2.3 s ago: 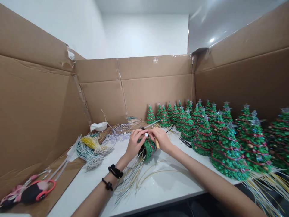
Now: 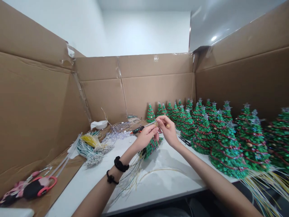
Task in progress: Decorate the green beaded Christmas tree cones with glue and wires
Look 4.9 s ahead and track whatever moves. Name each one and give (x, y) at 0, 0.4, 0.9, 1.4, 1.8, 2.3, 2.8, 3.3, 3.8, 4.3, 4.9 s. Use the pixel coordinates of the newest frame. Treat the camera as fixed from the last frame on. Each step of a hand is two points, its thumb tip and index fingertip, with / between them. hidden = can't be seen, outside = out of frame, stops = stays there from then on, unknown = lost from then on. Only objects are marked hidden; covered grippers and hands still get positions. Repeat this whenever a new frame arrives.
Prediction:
wooden-handled awl: (166, 125) (167, 124) (166, 129) (166, 128) (165, 128) (168, 128) (169, 127) (171, 126) (173, 126) (154, 144) (155, 142)
thin yellow wire: (146, 148) (143, 143) (144, 149) (146, 152) (144, 151) (151, 140) (154, 131) (152, 131) (148, 127) (155, 124) (156, 123)
left hand: (160, 127)/(161, 134) (148, 126)/(153, 130) (153, 130)/(157, 138) (156, 133)/(156, 136) (153, 130)/(156, 135) (155, 133)/(160, 137) (153, 132)/(155, 136) (148, 134)/(150, 137) (144, 132)/(145, 133) (146, 133)/(148, 135) (145, 133)/(146, 135)
right hand: (158, 119)/(156, 121) (161, 117)/(158, 116) (153, 125)/(151, 127) (154, 126)/(158, 130) (153, 127)/(154, 127) (158, 122)/(155, 120) (170, 115)/(169, 112) (170, 115)/(167, 112) (171, 117)/(174, 106) (148, 136)/(143, 125) (149, 132)/(146, 134)

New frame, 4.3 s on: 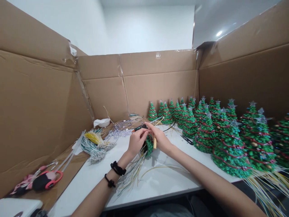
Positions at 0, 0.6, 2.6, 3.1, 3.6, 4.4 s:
green beaded Christmas tree cone: (149, 146) (149, 144) (148, 145) (149, 142) (151, 138) (148, 137)
wooden-handled awl: (155, 142) (156, 140) (160, 138) (162, 133) (161, 133) (158, 136)
right hand: (149, 135)/(144, 123) (150, 131)/(147, 132) (154, 127)/(153, 130) (157, 123)/(156, 126) (155, 126)/(156, 130) (154, 133)/(154, 135)

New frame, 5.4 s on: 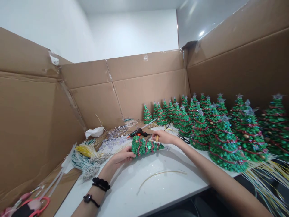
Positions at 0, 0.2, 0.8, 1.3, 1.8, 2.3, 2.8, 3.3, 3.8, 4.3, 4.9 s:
left hand: (137, 157)/(138, 151) (137, 158)/(138, 152) (136, 145)/(134, 147) (132, 139)/(131, 146) unknown
right hand: (153, 139)/(153, 141) (154, 139)/(153, 141) (152, 137)/(152, 139) (150, 140)/(151, 142) (154, 140)/(153, 141) (151, 135)/(152, 137) (151, 133)/(152, 135) (151, 136)/(151, 138) (154, 140)/(152, 141) (152, 140)/(152, 141) (153, 137)/(152, 138)

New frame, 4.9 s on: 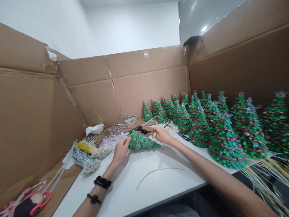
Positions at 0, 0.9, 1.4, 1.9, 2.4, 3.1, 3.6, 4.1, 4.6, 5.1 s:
green beaded Christmas tree cone: (141, 142) (139, 145) (140, 144) (138, 146) (140, 146) (143, 150) (148, 149) stops
left hand: (130, 138)/(130, 145) (130, 138)/(129, 143) (133, 140)/(129, 145) (130, 135)/(127, 145) (132, 141)/(131, 145) (131, 142)/(132, 145) (137, 146)/(135, 151) (137, 147)/(132, 149) (136, 149)/(138, 143) (137, 148)/(137, 148)
right hand: (153, 134)/(152, 135) (153, 139)/(150, 141) (150, 138)/(150, 140) (148, 139)/(150, 141) (148, 140)/(150, 142) (151, 137)/(152, 138) (150, 135)/(152, 138) (151, 134)/(151, 135) (151, 134)/(152, 136) (153, 132)/(152, 134)

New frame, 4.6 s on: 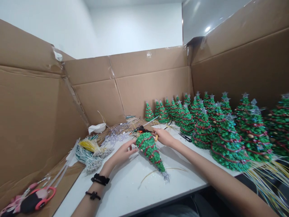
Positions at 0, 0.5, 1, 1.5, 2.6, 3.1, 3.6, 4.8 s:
green beaded Christmas tree cone: (150, 149) (150, 147) (142, 146) (137, 146) (140, 141) (140, 143) stops
wooden-handled awl: (156, 137) (156, 137) (155, 136) (154, 145) (155, 143) (154, 143) (154, 140) (154, 140)
left hand: (138, 149)/(140, 143) (139, 147)/(139, 148) (134, 138)/(129, 146) (131, 135)/(129, 142) (132, 143)/(128, 149) unknown
right hand: (153, 134)/(153, 136) (154, 132)/(154, 134) (152, 134)/(151, 136) (148, 145)/(150, 147) (151, 141)/(151, 141) (151, 141)/(149, 141) (151, 138)/(150, 138) (146, 136)/(146, 138)

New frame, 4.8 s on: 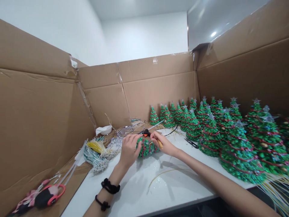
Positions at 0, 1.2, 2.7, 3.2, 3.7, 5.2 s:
left hand: (140, 142)/(142, 136) (137, 141)/(142, 145) (140, 142)/(138, 149) (139, 142)/(137, 147) (139, 142)/(137, 151) unknown
right hand: (152, 139)/(152, 141) (152, 143)/(153, 146) (160, 144)/(158, 145) (160, 145)/(157, 145) (160, 146)/(156, 143) (160, 144)/(159, 145)

